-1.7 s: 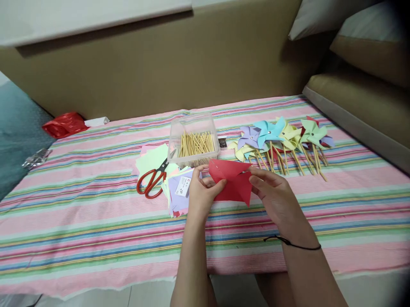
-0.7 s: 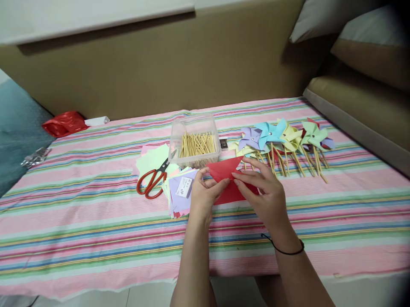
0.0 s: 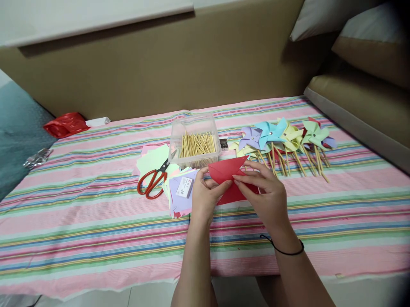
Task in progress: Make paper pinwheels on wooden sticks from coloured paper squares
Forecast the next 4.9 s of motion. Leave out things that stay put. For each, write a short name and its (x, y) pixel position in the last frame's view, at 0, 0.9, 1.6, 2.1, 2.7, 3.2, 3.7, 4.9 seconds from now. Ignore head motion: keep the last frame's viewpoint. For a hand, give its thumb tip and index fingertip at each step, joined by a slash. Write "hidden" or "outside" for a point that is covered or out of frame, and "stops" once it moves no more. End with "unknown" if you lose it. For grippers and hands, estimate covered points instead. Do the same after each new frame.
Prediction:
right hand: (239, 180)/(233, 177) (246, 176)/(243, 176) (244, 180)/(238, 183) (251, 178)/(248, 180) (244, 180)/(236, 181) (244, 181)/(235, 181) (244, 182)/(233, 182) (238, 183)/(248, 165)

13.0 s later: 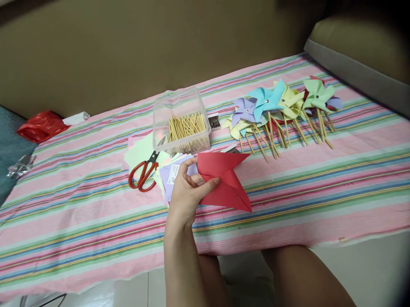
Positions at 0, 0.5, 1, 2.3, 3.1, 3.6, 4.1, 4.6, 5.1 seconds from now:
red paper pinwheel: (222, 179) (222, 179) (222, 169) (220, 170) (215, 165) (214, 163) (217, 165) stops
left hand: (223, 178)/(202, 162) (223, 178)/(203, 161) (223, 166)/(201, 157) (223, 168)/(203, 157) (219, 164)/(200, 155) (220, 164)/(199, 154) (220, 164)/(200, 154) (220, 164)/(199, 153) (218, 162)/(199, 153)

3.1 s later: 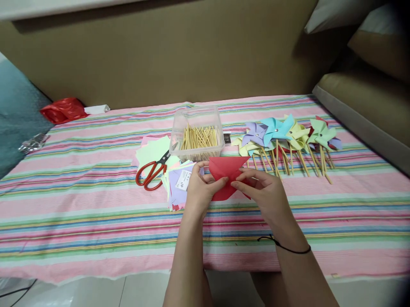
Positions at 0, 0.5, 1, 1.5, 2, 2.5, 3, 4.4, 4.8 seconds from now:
red paper pinwheel: (227, 177) (227, 175) (228, 177) (228, 176) (230, 175) (230, 177) (221, 167) (234, 169) (247, 173)
left hand: (232, 177)/(213, 165) (233, 176)/(213, 164) (233, 176)/(213, 164) (233, 177)/(213, 163) (232, 174)/(212, 163) (234, 176)/(212, 163) (221, 164)/(203, 165) (235, 167)/(215, 168) (218, 168)/(218, 163)
right hand: (232, 182)/(237, 183) (233, 179)/(240, 174) (232, 179)/(247, 162) (231, 180)/(247, 163) (232, 179)/(248, 162) (231, 181)/(247, 162) (244, 163)/(248, 158) (240, 169)/(253, 160) (252, 173)/(258, 164)

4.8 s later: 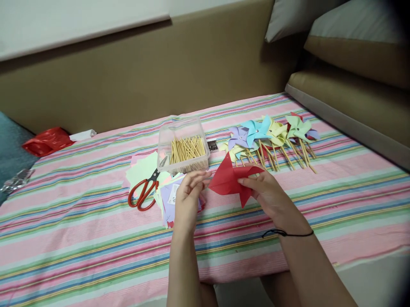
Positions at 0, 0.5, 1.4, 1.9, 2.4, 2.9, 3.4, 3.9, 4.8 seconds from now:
red paper pinwheel: (234, 179) (233, 189) (231, 190) stops
left hand: (206, 179)/(205, 174) (220, 192)/(220, 192) (232, 190)/(217, 183) (231, 190)/(209, 176) (231, 192)/(210, 174) (232, 193)/(209, 174) (233, 192)/(208, 173) (227, 190)/(201, 171) (231, 190)/(211, 174)
right hand: (238, 179)/(244, 168) (234, 186)/(239, 170) (232, 190)/(236, 171) (232, 192)/(236, 171) (231, 192)/(236, 172) (231, 192)/(236, 172) (231, 193)/(235, 172) (228, 189)/(233, 171) (230, 189)/(235, 171)

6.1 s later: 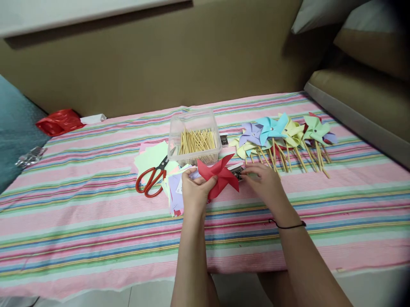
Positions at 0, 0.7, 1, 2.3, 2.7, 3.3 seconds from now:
red paper pinwheel: (217, 175) (219, 176) (214, 175) (230, 188) stops
left hand: (218, 175)/(198, 169) (220, 176)/(199, 170) (215, 174)/(194, 169) (232, 188)/(213, 175) (234, 187)/(213, 173) (234, 192)/(216, 172)
right hand: (243, 174)/(241, 175) (237, 174)/(235, 179) (238, 174)/(236, 179) (233, 186)/(240, 166) (234, 186)/(241, 166) (234, 189)/(237, 167)

